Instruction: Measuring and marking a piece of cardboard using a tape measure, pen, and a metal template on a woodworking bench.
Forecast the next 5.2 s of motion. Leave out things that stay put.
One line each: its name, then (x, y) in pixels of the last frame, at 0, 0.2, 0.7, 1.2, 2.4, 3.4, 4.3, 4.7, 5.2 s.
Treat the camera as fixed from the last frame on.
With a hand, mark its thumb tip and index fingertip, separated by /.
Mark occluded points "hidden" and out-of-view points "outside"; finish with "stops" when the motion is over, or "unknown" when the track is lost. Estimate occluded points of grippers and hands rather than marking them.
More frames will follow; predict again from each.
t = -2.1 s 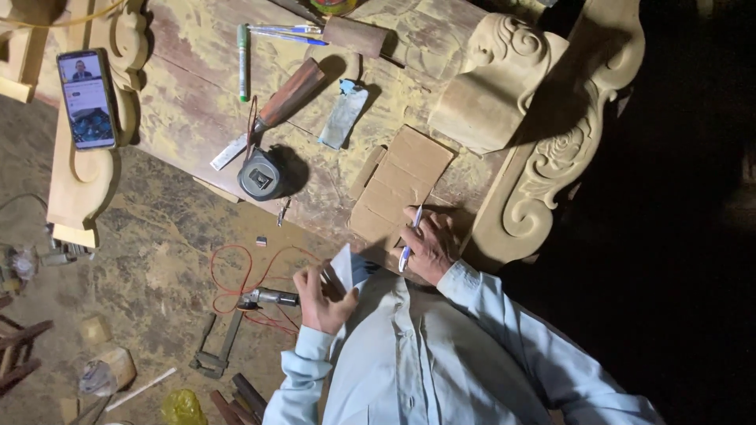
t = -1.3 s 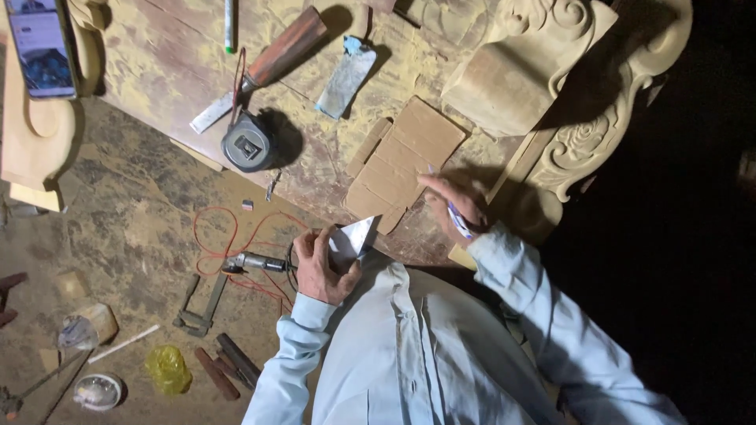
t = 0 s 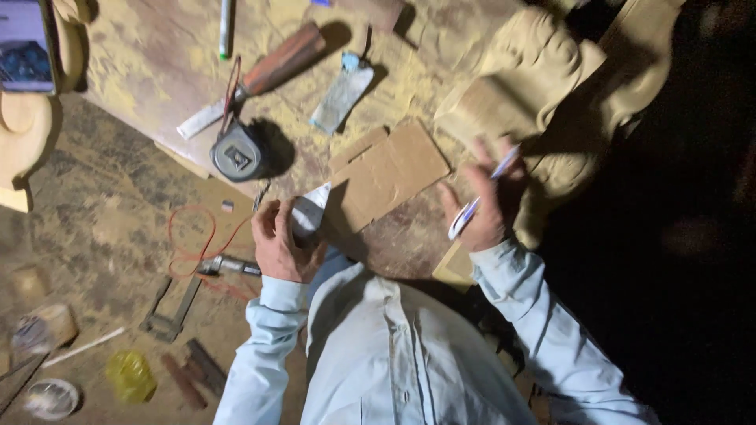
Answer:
white and blue ballpoint pen: (484, 192) (537, 118) (602, 91) (406, 221) (410, 198) (395, 252) (406, 201) stops
triangular metal square with wooden base: (310, 211) (308, 185) (297, 192) (343, 249) (351, 136) (323, 103) stops
dark tape measure: (237, 156) (237, 156) (237, 156) (237, 156) (237, 156) (354, 299) (300, 265) stops
left hand: (321, 237)/(293, 199) (317, 213)/(286, 172) (303, 207)/(263, 178) (340, 274)/(319, 233) (338, 163)/(318, 127) (369, 309)/(357, 275) (308, 284)/(320, 242) (317, 283)/(325, 245) (316, 279)/(329, 232)
right hand: (440, 178)/(461, 153) (484, 110)/(538, 72) (584, 50)/(619, 31) (386, 209)/(373, 200) (388, 187)/(381, 181) (369, 275)/(379, 261) (388, 204)/(401, 206) stops

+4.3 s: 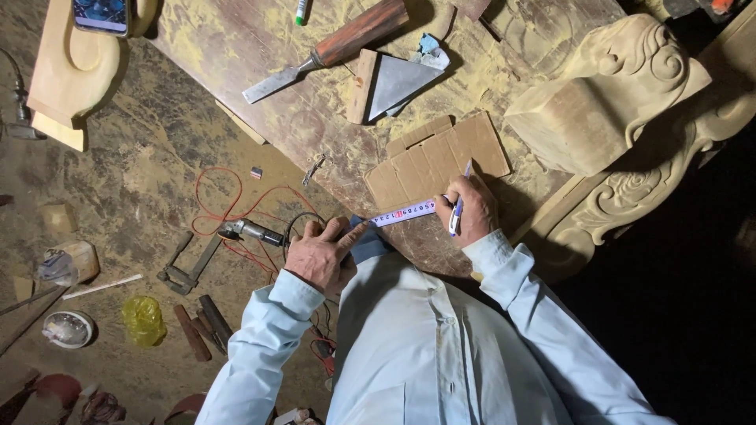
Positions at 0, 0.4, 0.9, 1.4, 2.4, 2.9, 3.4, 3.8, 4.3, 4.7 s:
white and blue ballpoint pen: (461, 198) (464, 198) (464, 199) (464, 199) (467, 200) (469, 200) (448, 208) (460, 195) (457, 205) (458, 203)
dark tape measure: (341, 246) (347, 244) (346, 243) (348, 243) (351, 259) (322, 260) (357, 242) stops
left hand: (348, 266)/(366, 226) (356, 266)/(369, 230) (356, 263)/(378, 217) (356, 262)/(379, 215) (360, 277)/(381, 232) (337, 277)/(349, 247) (373, 261)/(383, 227) (362, 258)/(382, 218) (364, 257)/(380, 220) (368, 257)/(382, 218)

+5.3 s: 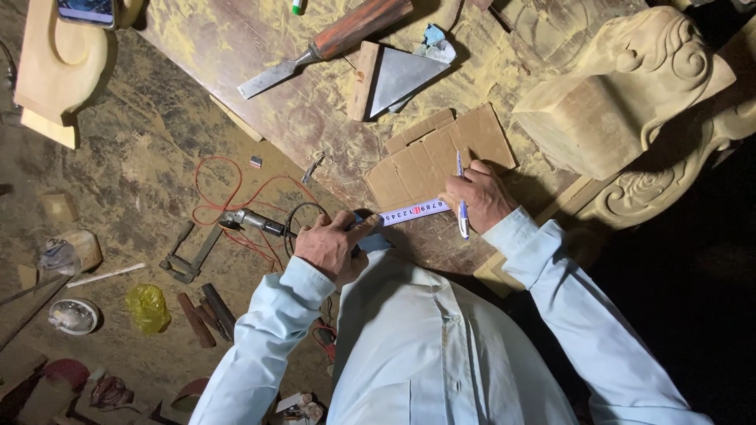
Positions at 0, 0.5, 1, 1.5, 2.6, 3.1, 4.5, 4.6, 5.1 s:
white and blue ballpoint pen: (461, 196) (465, 197) (476, 192) (466, 195) (459, 191) (456, 191) (530, 379) (505, 368) (512, 357)
dark tape measure: (351, 241) (354, 251) (358, 250) (361, 243) (362, 241) (355, 239) (309, 176) (345, 236) (337, 159)
left hand: (361, 260)/(374, 221) (369, 266)/(380, 228) (377, 261)/(392, 226) (378, 255)/(385, 220) (374, 256)/(383, 219) (372, 254)/(386, 220) (348, 189)/(365, 160) (384, 250)/(408, 233) (371, 181)/(384, 133)
right hand: (442, 192)/(454, 197) (447, 195)/(466, 203) (443, 198)/(466, 198) (439, 205)/(461, 199) (441, 198)/(458, 196) (439, 199)/(456, 194) (529, 356)/(525, 357) (500, 349)/(502, 349) (496, 336)/(503, 348)

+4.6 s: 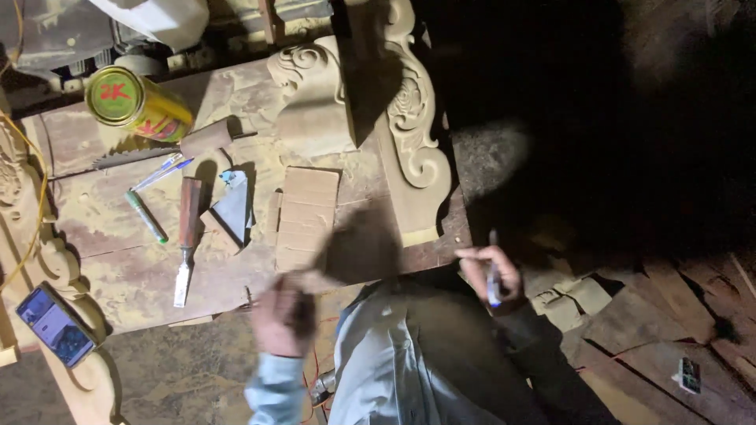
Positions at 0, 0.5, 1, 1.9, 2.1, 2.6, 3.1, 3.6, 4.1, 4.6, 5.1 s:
white and blue ballpoint pen: (494, 273) (474, 261) (524, 160) (366, 97) (369, 106) (340, 124) (350, 128) (358, 120) (323, 114) (337, 129) (350, 139)
triangular metal square with wooden base: (229, 215) (229, 215) (229, 215) (229, 215) (229, 215) (229, 215) (229, 215) (229, 215) (231, 198) (177, 214) (336, 224)
dark tape measure: (295, 311) (259, 277) (238, 260) (232, 272) (232, 272) (232, 272) (231, 270) (196, 277) stops
carved wooden corbel block: (312, 99) (312, 99) (312, 99) (340, 142) (341, 159) (348, 165) (359, 174) (361, 171) (331, 168) (347, 175) (342, 179)
left hand: (305, 293)/(293, 269) (274, 266)/(245, 239) (269, 232)/(210, 226) (339, 170)/(292, 151) (323, 186)/(288, 159) (341, 186)/(317, 180) (259, 265)/(215, 251) (215, 263)/(189, 256) (240, 227)/(204, 220) (189, 241)/(195, 234) (337, 258)/(356, 267)
right hand: (475, 266)/(476, 264) (448, 261)/(463, 263) (495, 167)/(495, 161) (339, 105)/(361, 92) (343, 116)/(368, 107) (320, 137)/(342, 128) (329, 144)/(348, 129) (338, 140)/(358, 130) (310, 133)/(326, 123) (316, 129)/(338, 124) (330, 147)/(337, 135)

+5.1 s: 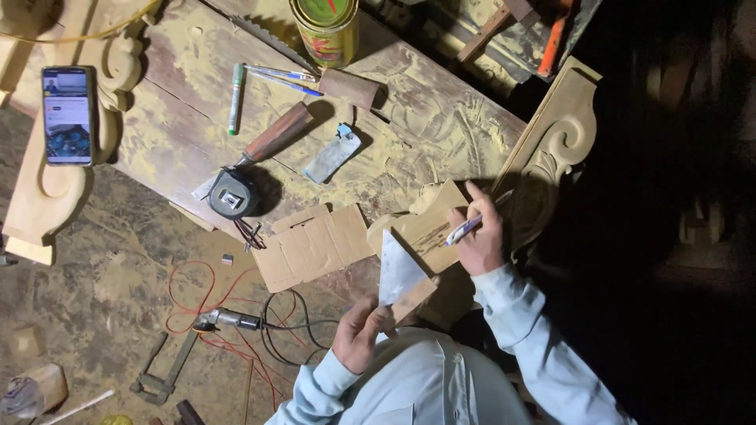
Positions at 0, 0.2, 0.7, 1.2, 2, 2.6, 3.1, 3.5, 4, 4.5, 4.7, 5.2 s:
white and blue ballpoint pen: (474, 222) (469, 260) (512, 325) (496, 293) (465, 248) (462, 251) (461, 250) (463, 248) (462, 247) (439, 248) (443, 246) (457, 232)
triangular metal square with wooden base: (402, 275) (403, 272) (463, 286) (407, 273) (410, 264) (409, 266) (408, 267) (409, 265) (409, 266) (406, 265) (408, 268) (433, 296)
left hand: (382, 308)/(387, 325) (387, 307)/(390, 313) (449, 339)/(441, 307) (431, 306)/(425, 292) (426, 292)/(417, 276) (415, 292)/(413, 272) (414, 293)/(413, 276) (424, 286)/(415, 279) (426, 287)/(413, 278) (420, 282)/(407, 269) (414, 284)/(408, 277) (426, 307)/(408, 294)
right hand: (452, 211)/(466, 208) (441, 251)/(450, 250) (472, 308)/(498, 331) (462, 284)/(487, 301) (437, 252)/(454, 252) (426, 261)/(444, 252) (423, 261)/(447, 251) (424, 261)/(444, 252) (422, 261)/(445, 252) (406, 259)/(429, 253) (408, 258)/(426, 251) (413, 259)/(413, 250)

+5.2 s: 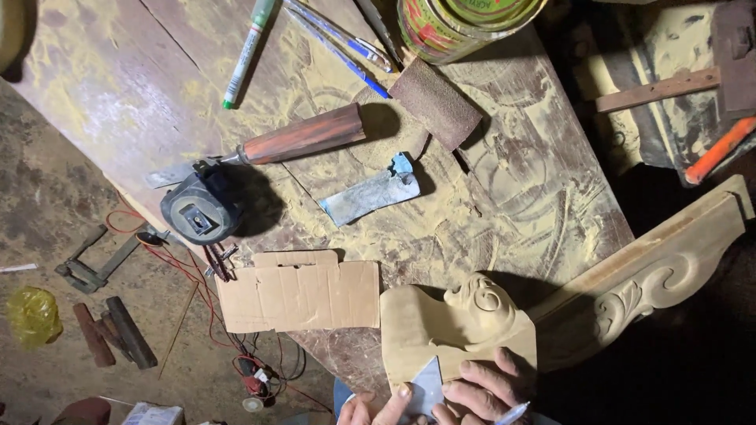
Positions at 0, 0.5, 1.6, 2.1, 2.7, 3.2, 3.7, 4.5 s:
white and blue ballpoint pen: (512, 414) (528, 408) (518, 414) outside outside outside outside outside
left hand: (414, 404)/(399, 385) (403, 388)/(377, 388) (411, 399)/(398, 400) outside outside outside outside outside
right hand: (435, 412)/(442, 405) (442, 404)/(448, 390) outside/(447, 409) outside/(474, 405) outside/(477, 416) outside/(485, 418) outside/(482, 419) outside

